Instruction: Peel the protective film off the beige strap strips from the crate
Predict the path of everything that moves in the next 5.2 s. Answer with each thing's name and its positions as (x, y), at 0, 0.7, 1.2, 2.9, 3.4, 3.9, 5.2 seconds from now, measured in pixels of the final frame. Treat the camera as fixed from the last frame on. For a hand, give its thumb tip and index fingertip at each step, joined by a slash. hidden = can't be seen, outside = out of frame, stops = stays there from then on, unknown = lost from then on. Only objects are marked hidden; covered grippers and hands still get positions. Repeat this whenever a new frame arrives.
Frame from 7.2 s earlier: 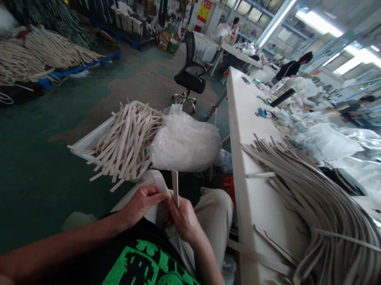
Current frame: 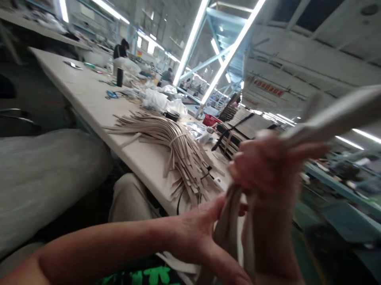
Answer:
bunch of beige straps: (256, 162) (62, 221) (66, 214) (57, 227) (75, 204) (76, 198) (56, 216)
left hand: (242, 274)/(239, 197) (92, 222)/(89, 239) unknown

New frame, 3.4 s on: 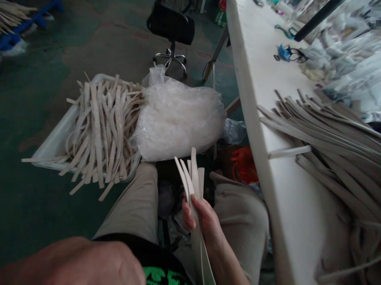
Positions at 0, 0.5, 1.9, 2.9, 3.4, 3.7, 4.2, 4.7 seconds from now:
bunch of beige straps: (194, 202) (198, 195) (178, 200) (183, 200) (173, 199) (168, 207) (149, 240) (153, 233)
beige strap: hidden hidden hidden (162, 204) (155, 200) (149, 221) (120, 247) (125, 240)
clear plastic film sleeve: hidden hidden (144, 198) (131, 174) (129, 179) (122, 190) (85, 206) (97, 214)
right hand: (193, 194)/(185, 199) (195, 192)/(184, 193) (176, 194)/(169, 195) (169, 218)/(175, 221) (162, 217)/(169, 221) (150, 233)/(154, 216) (127, 264)/(132, 235) (131, 257)/(135, 231)

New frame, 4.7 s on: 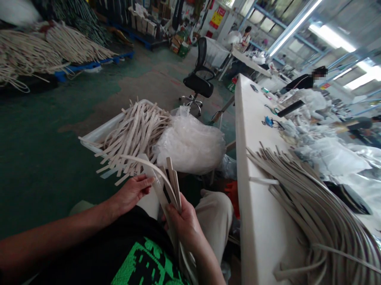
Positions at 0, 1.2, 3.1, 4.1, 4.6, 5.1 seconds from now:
bunch of beige straps: (175, 194) (184, 193) (197, 186) (216, 174) (208, 171) (204, 169)
beige strap: (160, 192) (172, 194) (180, 189) (165, 182) (115, 125) hidden
clear plastic film sleeve: (150, 173) (166, 175) (179, 184) (162, 183) (116, 118) hidden
left hand: (159, 183)/(157, 185) (170, 180)/(165, 179) (180, 177)/(175, 190) unknown
right hand: (164, 199)/(162, 193) (174, 202)/(173, 187) (184, 186)/(183, 193) (209, 170)/(204, 176) (203, 167)/(198, 170) (199, 166)/(194, 170)

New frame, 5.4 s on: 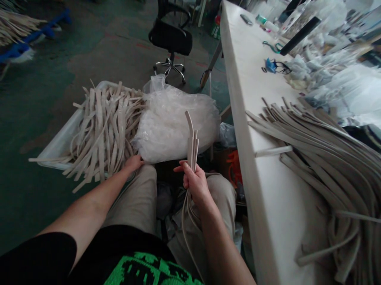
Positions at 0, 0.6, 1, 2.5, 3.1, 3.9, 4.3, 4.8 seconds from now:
bunch of beige straps: (192, 160) (194, 162) (190, 162) (168, 172) (171, 169) (146, 200) (151, 194) (148, 193)
clear plastic film sleeve: hidden (138, 151) (124, 157) (144, 193) (146, 188) (119, 197) stops
left hand: (144, 163)/(143, 163) (142, 152)/(142, 155) (118, 153)/(118, 154) unknown
right hand: (184, 162)/(181, 163) (185, 164)/(182, 165) (180, 163)/(178, 166) (151, 181)/(154, 174) (158, 180)/(157, 177) (144, 221)/(137, 219) (145, 215)/(141, 213) (143, 214)/(137, 213)

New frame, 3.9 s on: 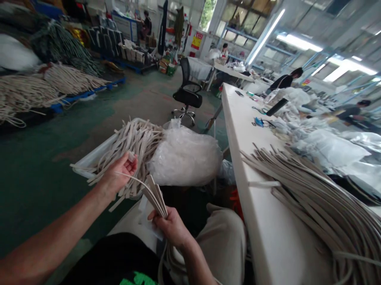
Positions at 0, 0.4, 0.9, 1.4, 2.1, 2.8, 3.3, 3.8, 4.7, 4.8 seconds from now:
bunch of beige straps: (160, 206) (164, 203) (160, 203) (156, 205) (156, 204) (161, 199) (164, 197) (152, 205) (155, 195) (155, 196)
clear plastic film sleeve: (142, 198) (142, 200) (142, 199) (133, 156) (135, 160) (133, 166) (132, 178) (129, 178) (97, 203) (100, 199)
left hand: (128, 155)/(130, 156) (129, 150)/(129, 155) (133, 147)/(133, 155) (136, 151)/(131, 158) (140, 160)/(136, 161) (134, 162)/(133, 167) (135, 177)/(131, 182) (132, 175)/(127, 179) (135, 179)/(135, 183) (134, 182)/(135, 186)
right hand: (156, 223)/(150, 221) (157, 218)/(153, 218) (154, 220)/(148, 219) (155, 227)/(147, 224) (159, 225)/(149, 219) (156, 219)/(150, 215) (157, 201)/(154, 201) (147, 211)/(144, 215) (149, 202)/(152, 201) (148, 206)/(151, 210)

